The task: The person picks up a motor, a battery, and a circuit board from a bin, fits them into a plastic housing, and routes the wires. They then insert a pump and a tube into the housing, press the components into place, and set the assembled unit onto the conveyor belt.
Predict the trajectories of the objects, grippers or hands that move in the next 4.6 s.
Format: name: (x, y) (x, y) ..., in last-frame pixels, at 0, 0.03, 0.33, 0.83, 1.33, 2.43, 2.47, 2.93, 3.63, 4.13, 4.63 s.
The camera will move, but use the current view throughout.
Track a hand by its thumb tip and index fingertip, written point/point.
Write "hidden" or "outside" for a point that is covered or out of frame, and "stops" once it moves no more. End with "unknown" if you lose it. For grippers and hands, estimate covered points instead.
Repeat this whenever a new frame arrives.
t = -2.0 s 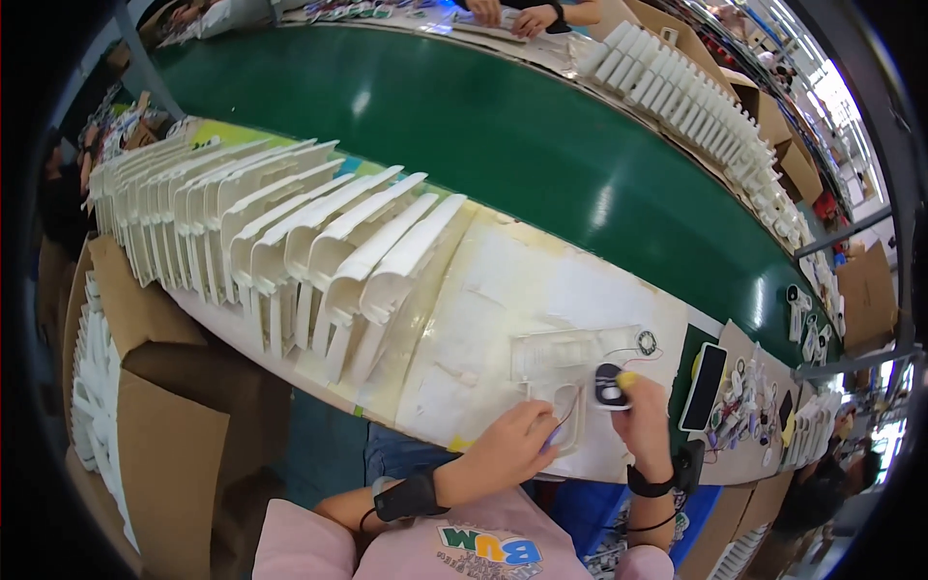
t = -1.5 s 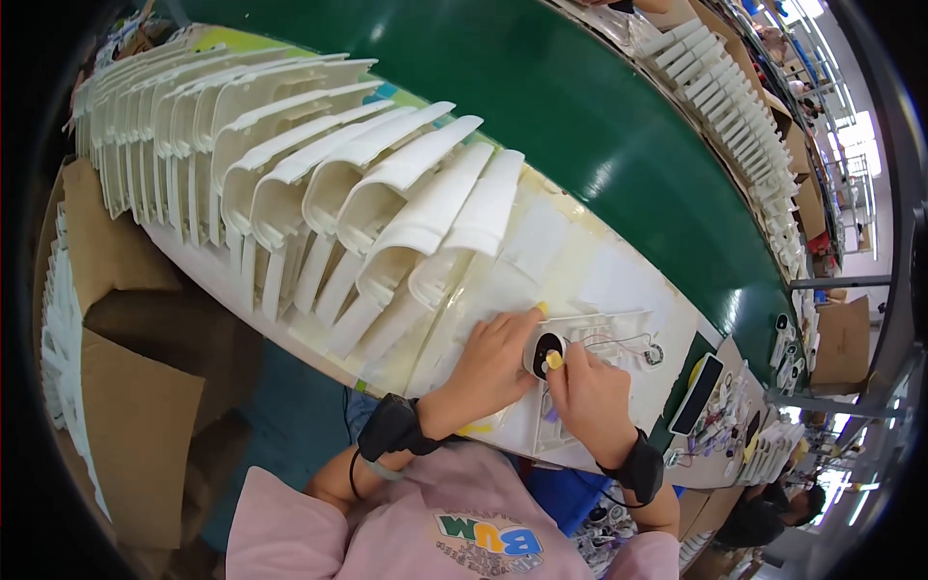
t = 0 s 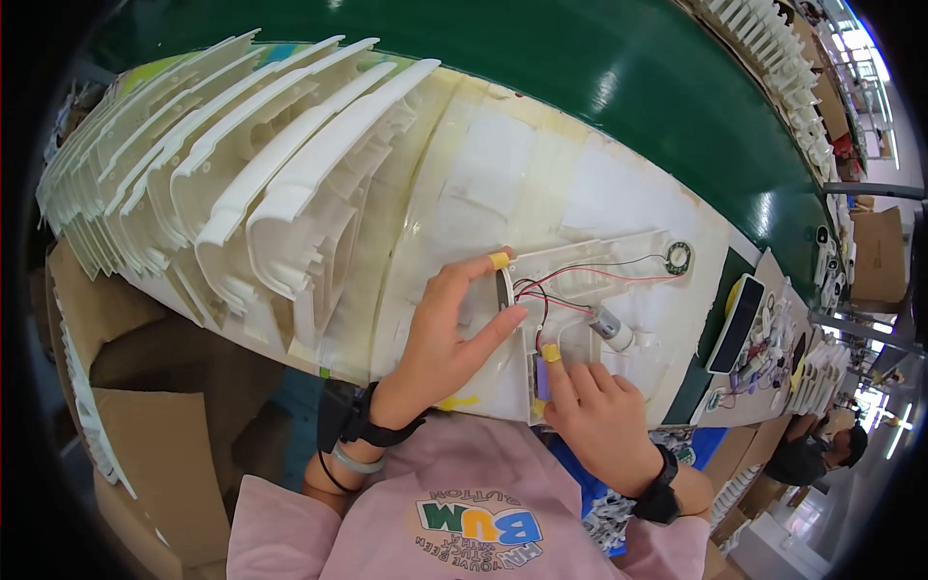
white plastic toy gun housing: (568, 302) (568, 302) (570, 296) (571, 288) (571, 288) (551, 322) (551, 321) (551, 327) (547, 336) (548, 345) (628, 363)
wired motor, battery, circuit board and pump assembly: (587, 319) (587, 320) (591, 317) (594, 324) (588, 331) (552, 318) (553, 313) (555, 303) (556, 311) (552, 310) (603, 331)
left hand: (516, 317)/(500, 262) (516, 317)/(500, 263) (501, 312)/(499, 271) (668, 273)/(683, 250) (622, 131)/(617, 90) (496, 311)/(503, 259) (496, 311)/(502, 259) (500, 315)/(506, 267) (502, 317)/(510, 273) (507, 316)/(515, 276) (628, 313)/(658, 284)
right hand: (560, 408)/(557, 359) (563, 407)/(560, 359) (554, 375)/(555, 350) (628, 347)/(648, 325) (674, 331)/(676, 311) (582, 329)/(565, 302) (582, 328)/(565, 301) (542, 365)/(587, 285) (602, 337)/(601, 307) (493, 116)/(509, 99) (570, 451)/(589, 443)

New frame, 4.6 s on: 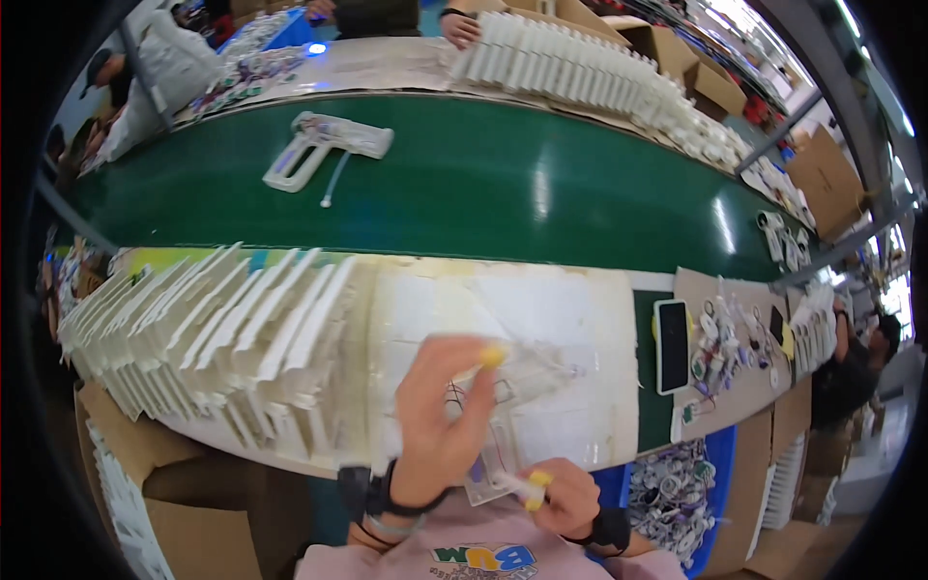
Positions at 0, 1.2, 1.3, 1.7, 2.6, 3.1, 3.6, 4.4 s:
left hand: (491, 378)/(497, 355) (541, 389)/(540, 376) (541, 386)/(538, 374) (542, 387)/(537, 375) (459, 422)/(455, 407) (475, 419)/(475, 404) (497, 417)/(497, 398) (513, 412)/(504, 408)
right hand: (521, 486)/(520, 472) (586, 373)/(591, 368) (584, 374)/(588, 370) (583, 383)/(587, 379) (501, 404)/(494, 395) (574, 364)/(569, 372) (580, 378)/(566, 355) (577, 393)/(560, 371)

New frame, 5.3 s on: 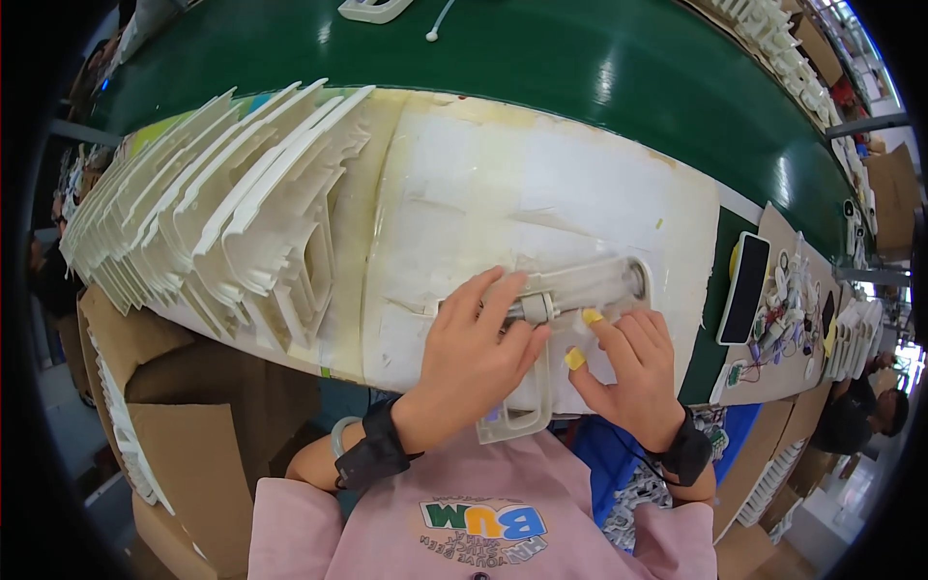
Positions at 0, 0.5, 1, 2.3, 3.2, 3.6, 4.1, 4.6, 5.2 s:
left hand: (526, 332)/(509, 333) (525, 346)/(520, 334) (587, 330)/(584, 308) (601, 317)/(602, 311) (599, 323)/(602, 315) (603, 315)/(606, 311) (600, 320)/(607, 313) (596, 325)/(598, 309) (476, 330)/(500, 305)
right hand: (591, 347)/(596, 316) (605, 357)/(645, 311) (646, 302)/(648, 293) (642, 344)/(650, 334) (649, 338)/(650, 334) (646, 329)/(646, 329) (650, 339)/(651, 337) (645, 323)/(647, 326) (603, 366)/(621, 367)

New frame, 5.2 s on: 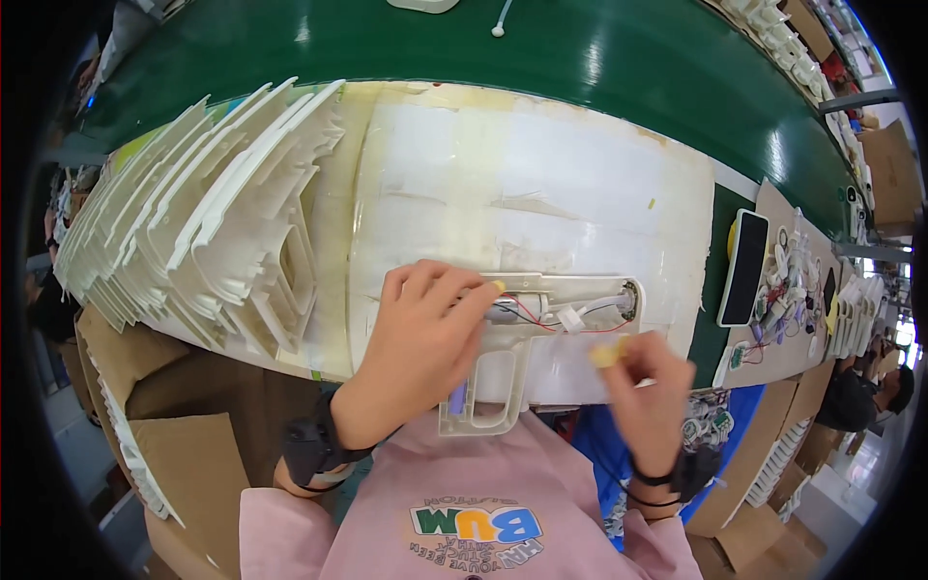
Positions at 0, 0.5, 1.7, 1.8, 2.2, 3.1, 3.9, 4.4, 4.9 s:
left hand: (466, 323)/(489, 296) (488, 331)/(498, 320) (542, 323)/(517, 316) (540, 312)/(516, 307) (538, 307)/(517, 302) (559, 305)/(550, 295) (504, 341)/(491, 334) (489, 337)/(489, 327) (506, 317)/(509, 302)
right hand: (601, 356)/(620, 356) (588, 369)/(610, 320) (582, 359)/(606, 322) (582, 355)/(609, 317) (633, 334)/(627, 304) (602, 341)/(602, 325) (585, 374)/(603, 334) (527, 396)/(568, 401) (528, 391)/(561, 394)

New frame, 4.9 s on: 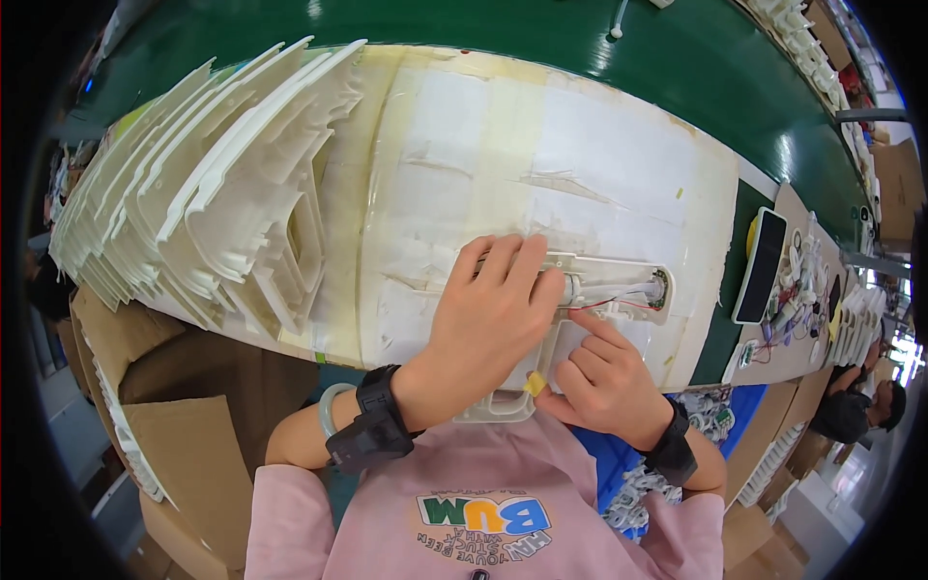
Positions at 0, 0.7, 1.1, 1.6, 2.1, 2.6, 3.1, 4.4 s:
white plastic toy gun housing: (542, 309) (542, 303) (544, 301) (546, 299) (541, 300) (530, 305) (534, 313) outside
wired motor, battery, circuit board and pump assembly: (545, 289) (546, 282) (548, 279) (551, 278) (544, 280) (530, 282) (538, 294) outside
left hand: (528, 303)/(534, 287) (534, 310)/(540, 288) (532, 308)/(540, 291) (534, 310)/(540, 292) (508, 299)/(519, 261) (481, 283)/(491, 269) (488, 288)/(494, 272) (368, 326)/(368, 325)
right hand: (546, 380)/(582, 385) (542, 380)/(575, 385) (543, 382)/(574, 388) (534, 382)/(566, 385) (527, 375)/(559, 366) (528, 372)/(560, 365) (535, 378)/(557, 368) (506, 9)/(532, 13)

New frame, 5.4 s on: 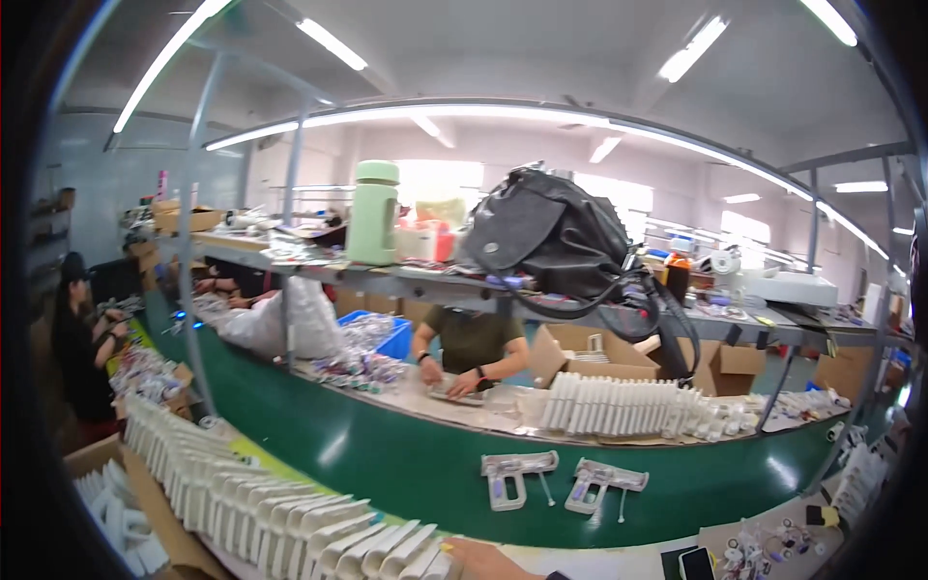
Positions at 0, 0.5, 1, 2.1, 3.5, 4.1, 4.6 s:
white plastic toy gun housing: (442, 564) outside outside outside stops
wired motor, battery, circuit board and pump assembly: hidden hidden hidden (742, 569) (774, 455) outside outside
left hand: outside outside outside outside (750, 512)/(737, 487) outside outside
right hand: (473, 575)/(469, 543) outside outside/(536, 567) outside/(761, 577) (811, 390)/(807, 380) (692, 554)/(683, 559) (708, 569)/(712, 558)

